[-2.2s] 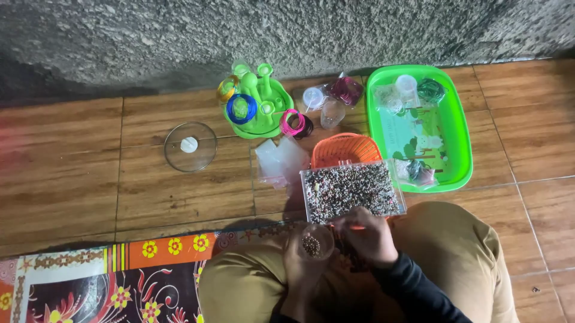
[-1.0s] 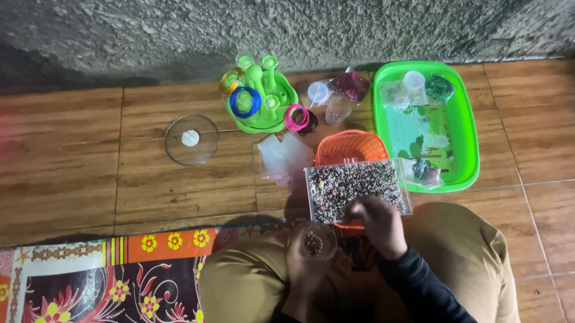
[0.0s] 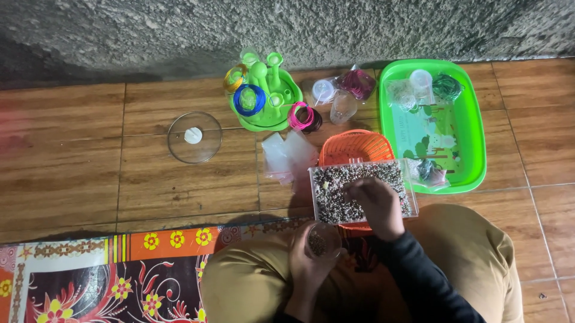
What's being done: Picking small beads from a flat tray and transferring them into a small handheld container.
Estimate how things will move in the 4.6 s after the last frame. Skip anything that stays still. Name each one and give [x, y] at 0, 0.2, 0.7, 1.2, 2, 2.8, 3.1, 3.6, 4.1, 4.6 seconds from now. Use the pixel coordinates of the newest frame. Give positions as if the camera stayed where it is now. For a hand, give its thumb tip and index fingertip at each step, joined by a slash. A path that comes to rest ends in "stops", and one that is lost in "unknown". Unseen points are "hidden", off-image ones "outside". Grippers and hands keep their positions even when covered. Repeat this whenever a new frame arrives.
small clear cup of gold beads: [323, 241] [320, 243] [315, 245] stops
left hand: [347, 248]/[322, 224] [336, 246]/[318, 222] [333, 254]/[311, 226] [334, 258]/[305, 230] stops
right hand: [354, 193]/[352, 189] [349, 238]/[346, 228] [361, 209]/[350, 203] [350, 198]/[347, 193] [351, 226]/[347, 221] [349, 196]/[347, 191] [352, 194]/[351, 188] [370, 182]/[370, 177] [348, 192]/[348, 187] [347, 192]/[347, 187]

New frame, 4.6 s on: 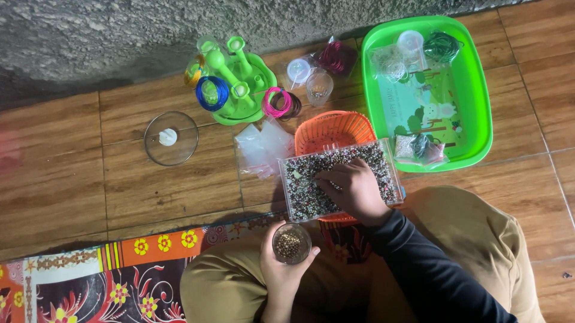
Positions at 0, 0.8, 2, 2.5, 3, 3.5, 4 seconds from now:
right hand: [319, 182]/[319, 177] [317, 185]/[314, 180] [321, 182]/[317, 177] [325, 200]/[319, 193] [323, 184]/[318, 181] [319, 193]/[315, 185] [310, 180]/[305, 176]

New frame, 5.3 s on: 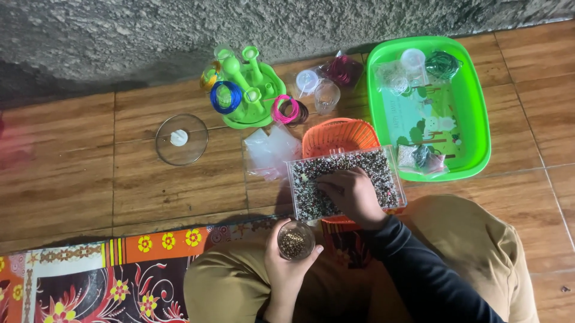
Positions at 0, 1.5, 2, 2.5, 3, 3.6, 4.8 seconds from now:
right hand: [321, 188]/[318, 181] [332, 193]/[328, 188] [335, 192]/[331, 188] [326, 192]/[324, 185] [320, 188]/[317, 184] [323, 189]/[322, 185] [334, 200]/[331, 198]

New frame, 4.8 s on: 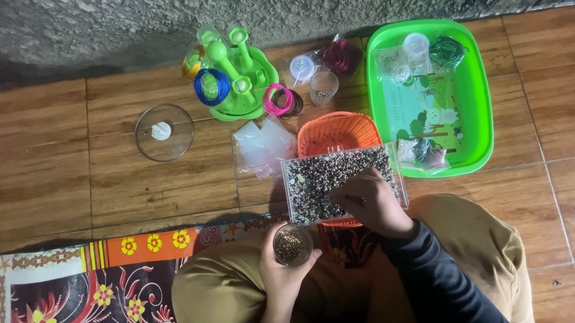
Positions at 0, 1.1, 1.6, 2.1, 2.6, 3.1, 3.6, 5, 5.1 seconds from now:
small clear cup of gold beads: [293, 245] [296, 245] [295, 245] [295, 245] [295, 246] [295, 246] [297, 246] [312, 258] [311, 263]
left hand: [318, 255]/[287, 226] [321, 255]/[289, 226] [321, 255]/[289, 225] [320, 256]/[288, 226] [321, 256]/[289, 226] [320, 256]/[288, 226] [321, 256]/[289, 226] [332, 264]/[308, 240] [333, 270]/[308, 244]
right hand: [335, 201]/[332, 199] [341, 198]/[338, 194] [343, 195]/[340, 192] [347, 195]/[342, 187] [341, 194]/[339, 191] [341, 195]/[338, 192] [341, 200]/[336, 196] [401, 207]/[402, 200] [395, 213]/[394, 204]

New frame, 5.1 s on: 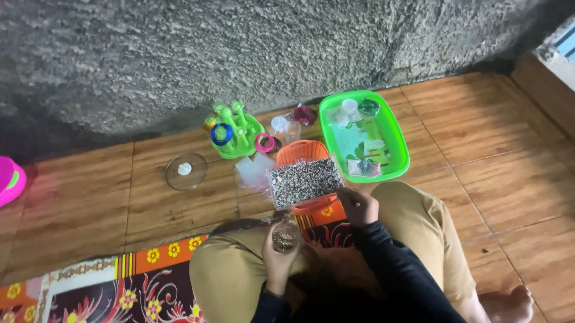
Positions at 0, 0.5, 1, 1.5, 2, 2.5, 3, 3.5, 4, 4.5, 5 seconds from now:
right hand: [342, 196]/[341, 189] [327, 206]/[324, 200] [327, 189]/[327, 185] [328, 198]/[328, 191] [320, 198]/[321, 191] [310, 189]/[309, 182] [299, 192]/[299, 190] [298, 182]/[297, 178] [296, 184]/[296, 180] [298, 187]/[297, 184] [305, 190]/[304, 183]

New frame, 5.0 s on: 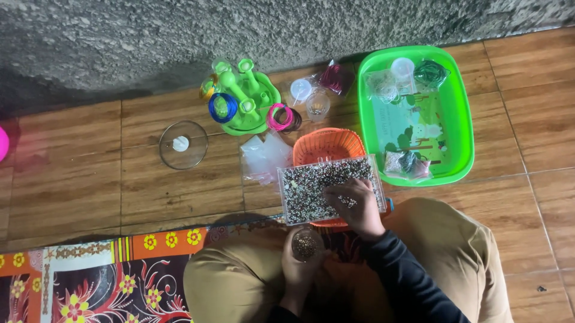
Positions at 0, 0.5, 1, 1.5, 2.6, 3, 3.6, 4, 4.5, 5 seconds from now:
right hand: [326, 201]/[325, 193] [321, 197]/[319, 191] [321, 198]/[316, 193] [319, 201]/[317, 195] [319, 199]/[317, 194] [320, 199]/[318, 193] [324, 193]/[324, 186] [315, 209]/[309, 207] [317, 203]/[315, 198] [317, 202]/[316, 197]

